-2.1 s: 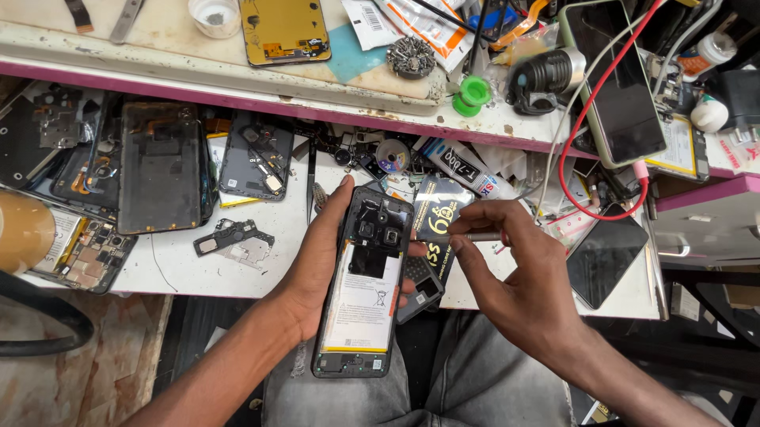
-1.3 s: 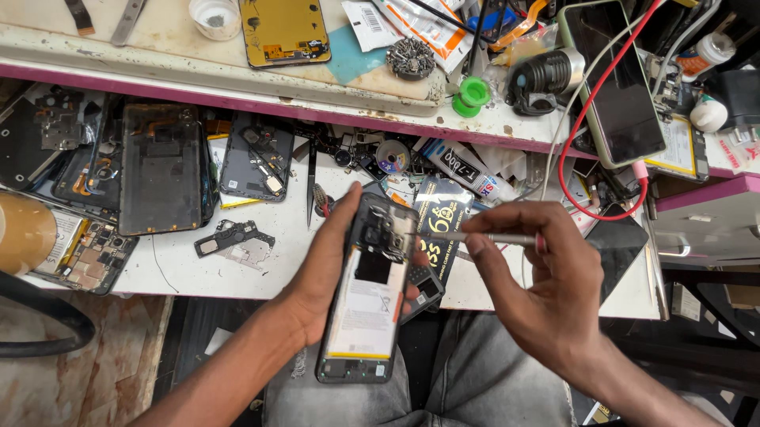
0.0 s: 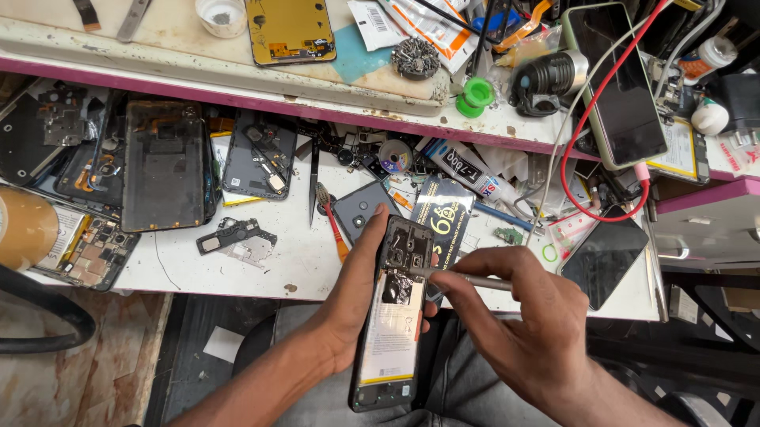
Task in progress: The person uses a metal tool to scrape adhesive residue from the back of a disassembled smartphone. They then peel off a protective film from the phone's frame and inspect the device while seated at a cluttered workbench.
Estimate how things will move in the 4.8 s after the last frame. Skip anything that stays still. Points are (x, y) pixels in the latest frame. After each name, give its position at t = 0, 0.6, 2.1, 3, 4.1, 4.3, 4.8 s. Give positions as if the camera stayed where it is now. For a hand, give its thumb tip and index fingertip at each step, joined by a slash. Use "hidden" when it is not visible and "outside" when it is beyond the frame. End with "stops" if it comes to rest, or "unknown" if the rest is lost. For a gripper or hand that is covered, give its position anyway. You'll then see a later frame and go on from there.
opened smartphone with exposed battery: (393, 312) (390, 312) (390, 312) (388, 309) (366, 284) stops
silver precision screwdriver with red cap: (465, 279) (456, 266) (461, 263) (465, 261) (468, 238) stops
left hand: (377, 206)/(432, 258) (375, 205)/(442, 254) (377, 205)/(447, 257) (376, 200)/(444, 248) (352, 177)/(419, 232) (350, 178)/(414, 237) (345, 176)/(406, 231)
right hand: (443, 279)/(471, 262) (458, 282)/(469, 231) (455, 274)/(470, 229) (460, 269)/(474, 241) (458, 243)/(471, 218) (457, 245)/(470, 220) (465, 240)/(479, 215)

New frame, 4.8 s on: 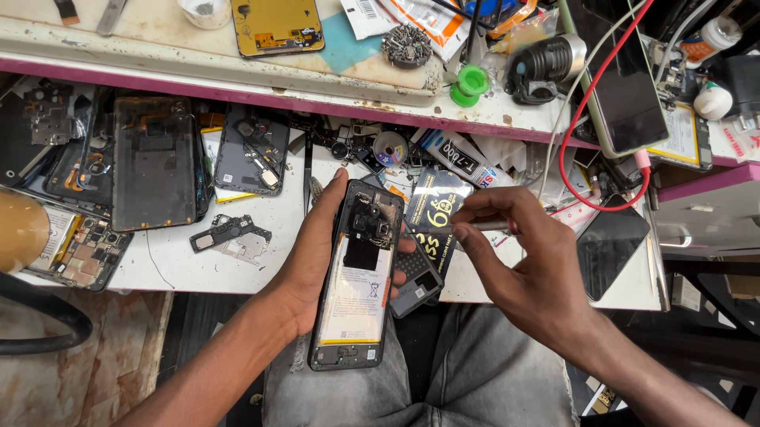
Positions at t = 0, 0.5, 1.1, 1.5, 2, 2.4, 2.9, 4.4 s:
opened smartphone with exposed battery: (356, 275) (369, 281) (380, 285) (368, 272) (333, 244) (316, 229) (331, 235) (391, 294)
silver precision screwdriver with red cap: (465, 228) (533, 218) (532, 218) (478, 297) (473, 355) (451, 355) hidden (512, 222)
left hand: (336, 169)/(401, 224) (342, 166)/(432, 226) (347, 168)/(440, 233) (290, 161)/(400, 200) (215, 161)/(339, 165) (185, 168)/(308, 152) (201, 194)/(309, 164) (337, 184)/(415, 217)
right hand: (461, 232)/(474, 206) (534, 200)/(560, 183) (540, 202)/(552, 184) (460, 258)/(457, 251) (406, 326)/(414, 354) (400, 303)/(389, 334) (380, 319)/(334, 341) (504, 227)/(487, 198)

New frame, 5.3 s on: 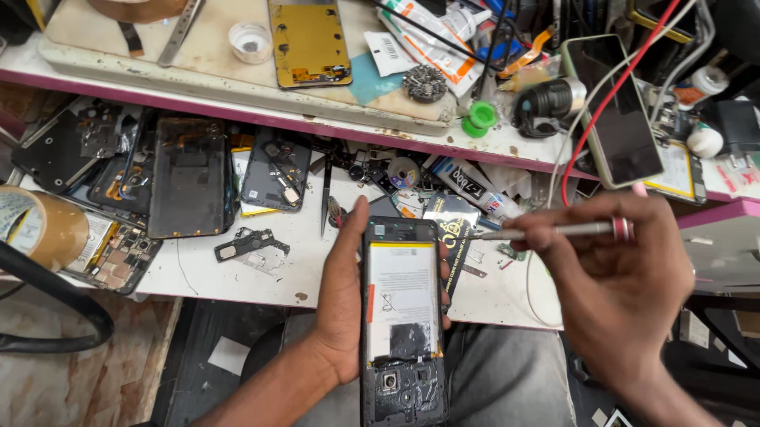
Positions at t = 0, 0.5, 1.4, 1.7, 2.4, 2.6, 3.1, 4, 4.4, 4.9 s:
opened smartphone with exposed battery: (403, 323) (404, 323) (403, 327) (397, 325) (381, 327) (372, 324) (367, 321) (374, 320) (374, 326) (375, 327)
silver precision screwdriver with red cap: (550, 231) (529, 248) (513, 240) (505, 238) (483, 231) (469, 228) (470, 226) (468, 235) stops
left hand: (357, 197)/(445, 250) (364, 203)/(448, 252) (376, 211)/(448, 258) (370, 206)/(440, 253) (356, 207)/(421, 256) (340, 208)/(412, 252) (334, 208)/(405, 252) (336, 209)/(407, 242) (345, 212)/(418, 248) (344, 213)/(419, 248)
right hand: (543, 231)/(581, 210) (520, 247)/(562, 233) (502, 248)/(529, 226) (500, 250)/(520, 215) (489, 239)/(497, 205) (472, 240)/(485, 206) (474, 230)/(487, 203) (465, 241)/(474, 214) (468, 243)/(481, 218) (468, 241)/(481, 218)

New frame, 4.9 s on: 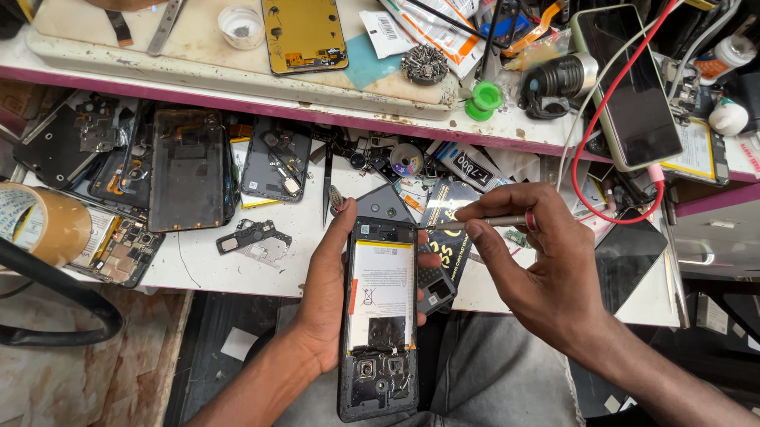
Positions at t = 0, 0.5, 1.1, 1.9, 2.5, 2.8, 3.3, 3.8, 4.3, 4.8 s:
silver precision screwdriver with red cap: (477, 223) (479, 220) (489, 216) (496, 218) (482, 227) (489, 217) (477, 222) (486, 217) (489, 217) (474, 227)
right hand: (474, 230)/(488, 205) (473, 230)/(489, 214) (474, 221)/(487, 180) (495, 205)/(514, 212) (474, 233)/(488, 223) (478, 222)/(495, 187) (480, 238)/(484, 183) (483, 227)/(493, 179) (487, 218)/(504, 191) (464, 232)/(477, 204)

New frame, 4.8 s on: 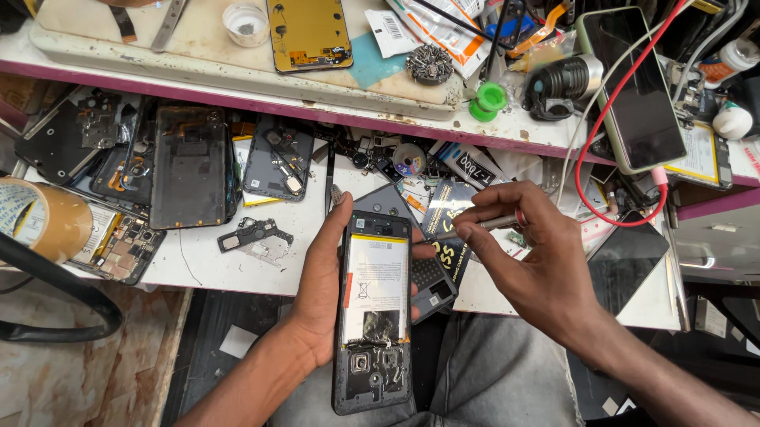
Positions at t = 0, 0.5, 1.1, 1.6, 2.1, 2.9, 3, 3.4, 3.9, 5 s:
opened smartphone with exposed battery: (373, 312) (375, 314) (381, 323) (385, 327) (383, 324) (383, 325) (382, 325) (382, 325) (382, 314) (385, 323)
silver precision screwdriver with red cap: (476, 227) (487, 222) (482, 232) (482, 235) (479, 230) (483, 224) (483, 225) (485, 224) (478, 223) (468, 243)
left hand: (342, 194)/(420, 232) (346, 195)/(420, 237) (362, 205)/(437, 251) (368, 211)/(436, 250) (369, 207)/(434, 254) (369, 209)/(437, 255) (370, 209)/(435, 255) (368, 208)/(435, 255) (343, 198)/(419, 226) (362, 205)/(435, 243)
right hand: (466, 231)/(479, 204) (481, 225)/(498, 199) (475, 238)/(493, 212) (465, 241)/(490, 218) (472, 238)/(483, 202) (481, 240)/(487, 182) (486, 246)/(486, 184) (478, 233)/(492, 191) (472, 232)/(486, 193) (465, 254)/(477, 220)

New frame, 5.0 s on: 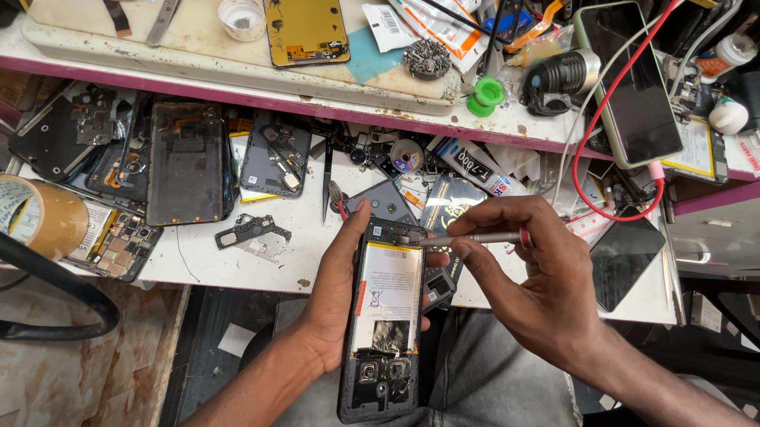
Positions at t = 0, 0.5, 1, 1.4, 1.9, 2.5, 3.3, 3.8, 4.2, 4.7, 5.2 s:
silver precision screwdriver with red cap: (467, 240) (468, 240) (478, 248) (473, 240) (470, 237) (471, 236) (470, 235) (477, 232) (479, 224) (475, 223) (480, 238)
left hand: (361, 202)/(434, 240) (362, 206)/(434, 244) (371, 212)/(438, 259) (369, 210)/(437, 253) (370, 209)/(438, 254) (369, 212)/(436, 256) (369, 209)/(435, 253) (369, 210)/(436, 256) (338, 198)/(409, 227) (340, 196)/(414, 227) (365, 209)/(436, 246)
right hand: (464, 251)/(475, 216) (465, 247)/(481, 217) (459, 249)/(481, 243) (463, 244)/(482, 226) (471, 259)/(481, 216) (468, 256)/(478, 208) (472, 259)/(479, 212) (471, 239)/(487, 207) (472, 232)/(488, 201) (468, 231)/(485, 199) (467, 245)/(488, 217)

